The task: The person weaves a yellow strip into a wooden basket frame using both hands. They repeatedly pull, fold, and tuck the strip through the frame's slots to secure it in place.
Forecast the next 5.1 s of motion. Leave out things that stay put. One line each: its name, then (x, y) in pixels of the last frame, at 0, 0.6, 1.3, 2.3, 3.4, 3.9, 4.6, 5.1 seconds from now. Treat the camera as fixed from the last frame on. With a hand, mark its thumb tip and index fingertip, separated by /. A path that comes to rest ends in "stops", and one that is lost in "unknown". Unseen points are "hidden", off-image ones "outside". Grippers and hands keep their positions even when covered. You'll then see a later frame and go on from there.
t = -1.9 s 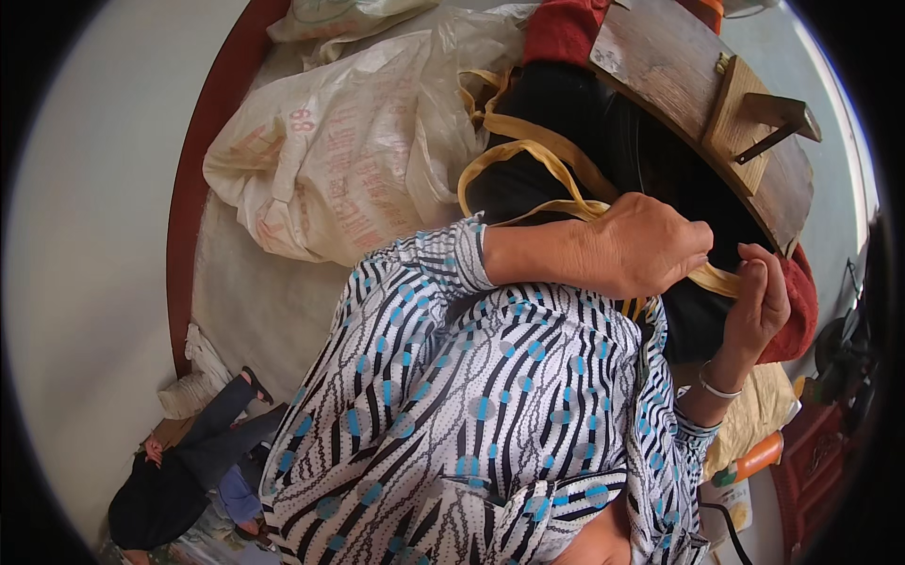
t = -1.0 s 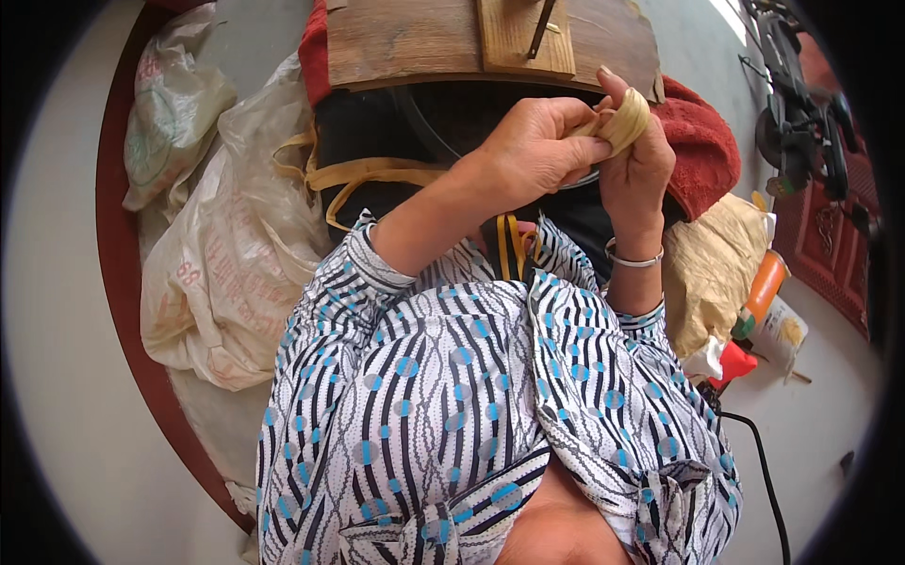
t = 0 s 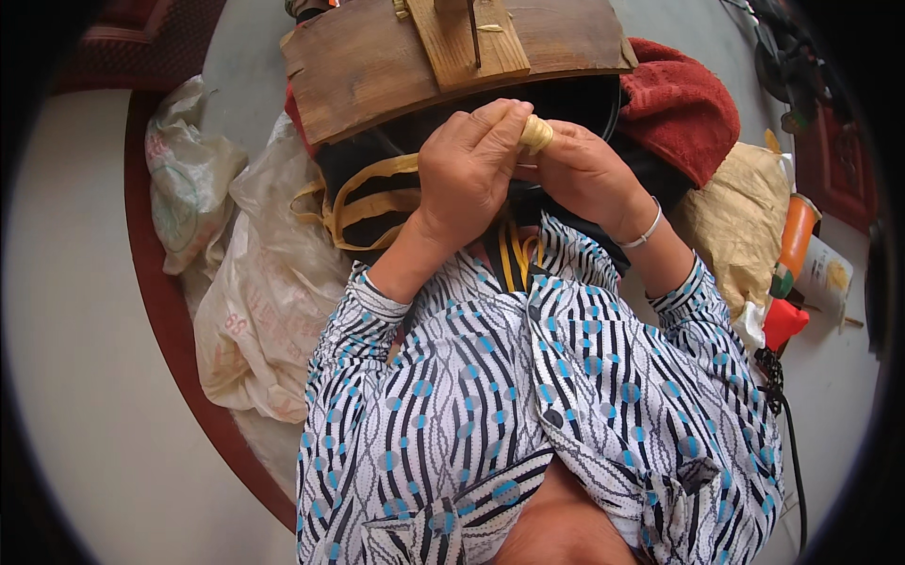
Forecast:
long yellow strip: (534, 133) (513, 123) (513, 146) (478, 34) (631, 81) (542, 117) (504, 117) (488, 126)
left hand: (515, 141)/(526, 103) (506, 105)/(512, 114) (489, 159)/(479, 150) (449, 32)/(453, 41) (622, 136)/(611, 114) (510, 143)/(509, 132) (504, 120)/(487, 116) (467, 149)/(458, 144)
right hand: (542, 126)/(507, 131) (525, 114)/(525, 113) (543, 159)/(552, 151) (525, 23)/(523, 23) (650, 68)/(602, 41) (535, 120)/(532, 122) (514, 130)/(503, 120) (543, 81)/(522, 55)

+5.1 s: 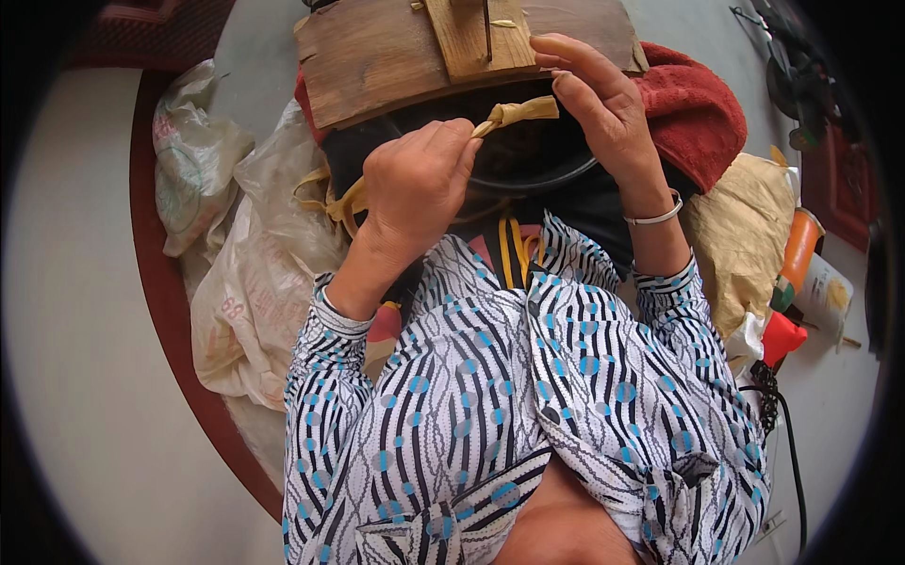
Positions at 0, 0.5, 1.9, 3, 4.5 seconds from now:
long yellow strip: (498, 119) (490, 55) (543, 77) (527, 123) (504, 124)
left hand: (475, 140)/(466, 135) (462, 61)/(472, 62) (552, 116)/(554, 89) (505, 160)/(507, 150) (485, 157)/(475, 150)
right hand: (555, 76)/(535, 50) (537, 46)/(531, 41) (524, 67)/(513, 45) (521, 121)/(510, 111) (575, 71)/(542, 46)

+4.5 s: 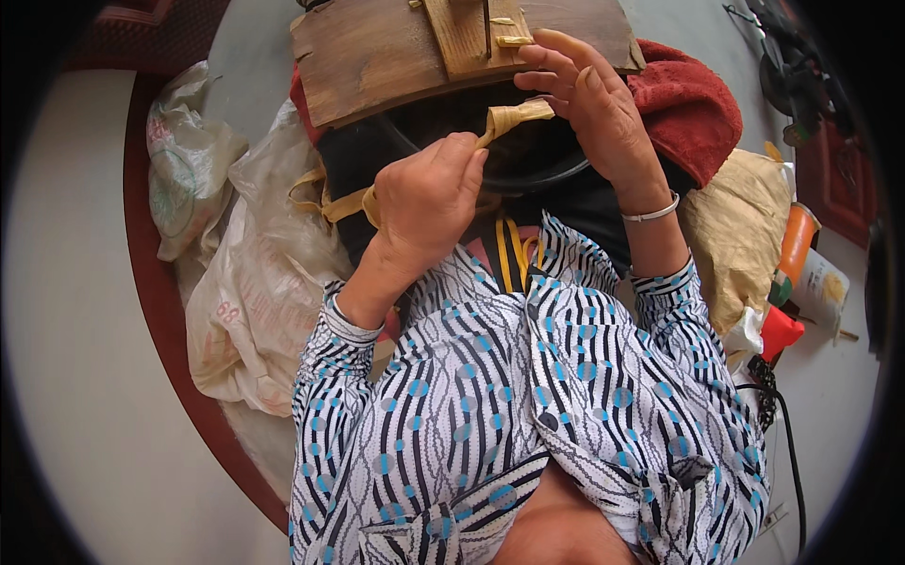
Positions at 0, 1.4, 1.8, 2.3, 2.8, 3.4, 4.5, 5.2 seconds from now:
long yellow strip: (501, 121) (489, 31) (462, 58) (518, 115) (532, 140) (554, 120) (524, 97) (511, 143)
small knotted yellow strip piece: (518, 41) (518, 41) (531, 92) hidden hidden hidden hidden hidden
left hand: (483, 155)/(472, 148) (467, 28)/(459, 29) (447, 67)/(443, 68) (491, 124)/(494, 114) (509, 149)/(519, 119) (511, 139)/(515, 103) (534, 125)/(534, 127) (515, 163)/(515, 116)
right hand: (572, 67)/(538, 43) (526, 23)/(523, 24) (540, 62)/(538, 44) (567, 67)/(548, 47) (513, 103)/(510, 128) (610, 67)/(590, 58) (526, 93)/(514, 75) (512, 139)/(484, 140)

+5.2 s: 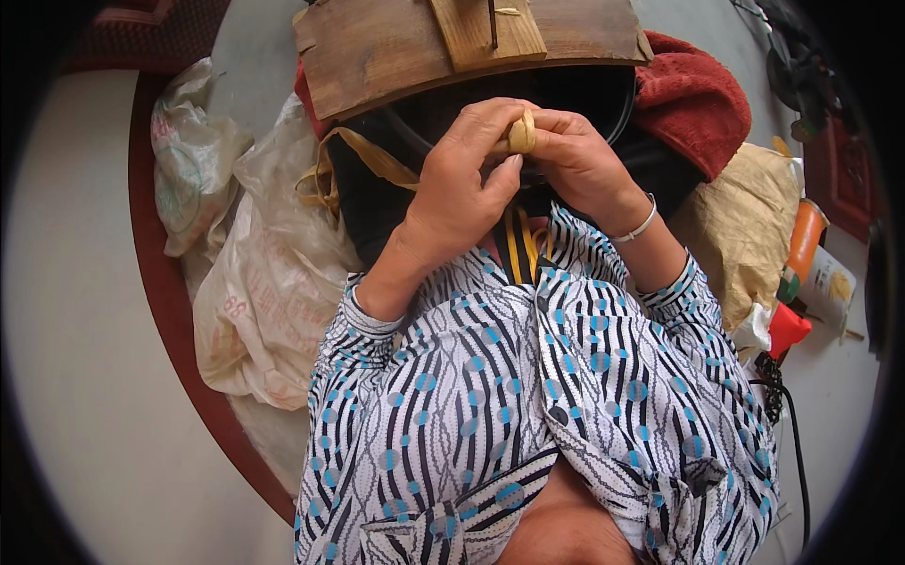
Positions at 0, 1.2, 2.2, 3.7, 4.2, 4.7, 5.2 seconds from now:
long yellow strip: (520, 134) (525, 153) (495, 21) (528, 81) (511, 123) (506, 116) (510, 129)
left hand: (525, 155)/(525, 107) (494, 162)/(489, 158) (467, 19)/(472, 21) (536, 113)/(539, 95) (491, 135)/(492, 111) (515, 127)/(497, 114) (501, 150)/(510, 150)
right hand: (522, 130)/(493, 131) (555, 158)/(560, 147) (539, 15)/(538, 11) (530, 77)/(517, 68) (501, 120)/(489, 129) (506, 130)/(496, 118) (536, 82)/(520, 78)

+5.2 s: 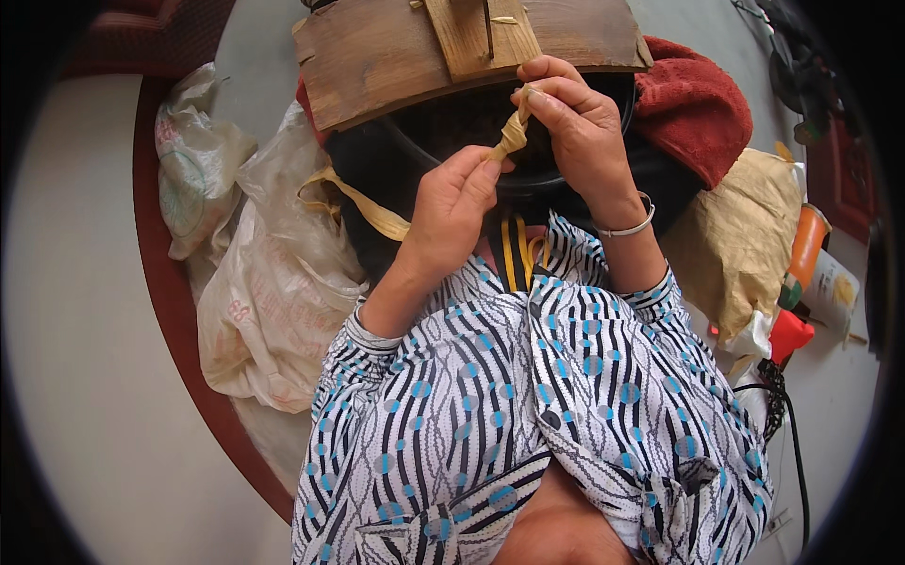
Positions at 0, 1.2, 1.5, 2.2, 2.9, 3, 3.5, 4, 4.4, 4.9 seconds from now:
long yellow strip: (509, 137) (499, 33) (495, 34) (367, 166) (451, 176) (450, 182) (529, 202) (568, 219) (459, 85) (637, 133)
left hand: (499, 158)/(509, 158) (467, 39)/(469, 37) (470, 29)/(468, 30) (523, 116)/(523, 135) (647, 270)/(648, 255) (637, 278)/(642, 265) (521, 184)/(501, 188) (555, 171)/(528, 178) (679, 170)/(658, 155) (594, 125)/(605, 99)
right hand: (535, 90)/(519, 86) (550, 26)/(538, 17) (539, 23)/(531, 17) (497, 74)/(515, 63) (540, 195)/(516, 221) (539, 196)/(516, 223) (557, 205)/(566, 199) (593, 174)/(566, 160) (605, 202)/(578, 159) (659, 158)/(601, 150)

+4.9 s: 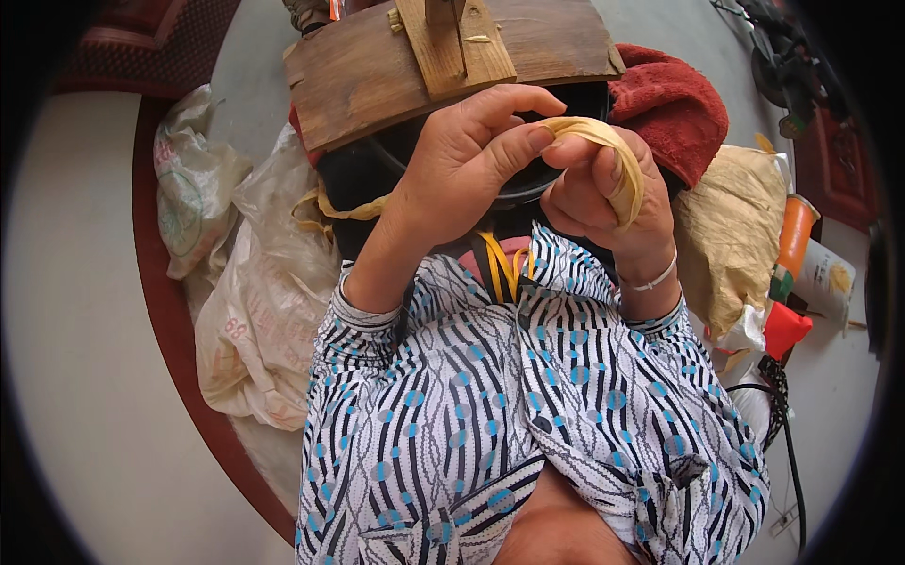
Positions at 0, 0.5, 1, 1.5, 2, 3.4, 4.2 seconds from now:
long yellow strip: (594, 134) (534, 102) (513, 140) (508, 137) (497, 140) (470, 52) (500, 144)
left hand: (552, 131)/(566, 106) (534, 132)/(543, 122) (491, 154)/(492, 136) (512, 150)/(507, 116) (481, 154)/(499, 174) (438, 55)/(443, 56) (497, 167)/(509, 172)
right hand: (615, 154)/(556, 153) (531, 95)/(514, 73) (505, 137)/(500, 146) (507, 137)/(486, 138) (515, 96)/(499, 98) (506, 44)/(506, 41) (472, 77)/(507, 82)

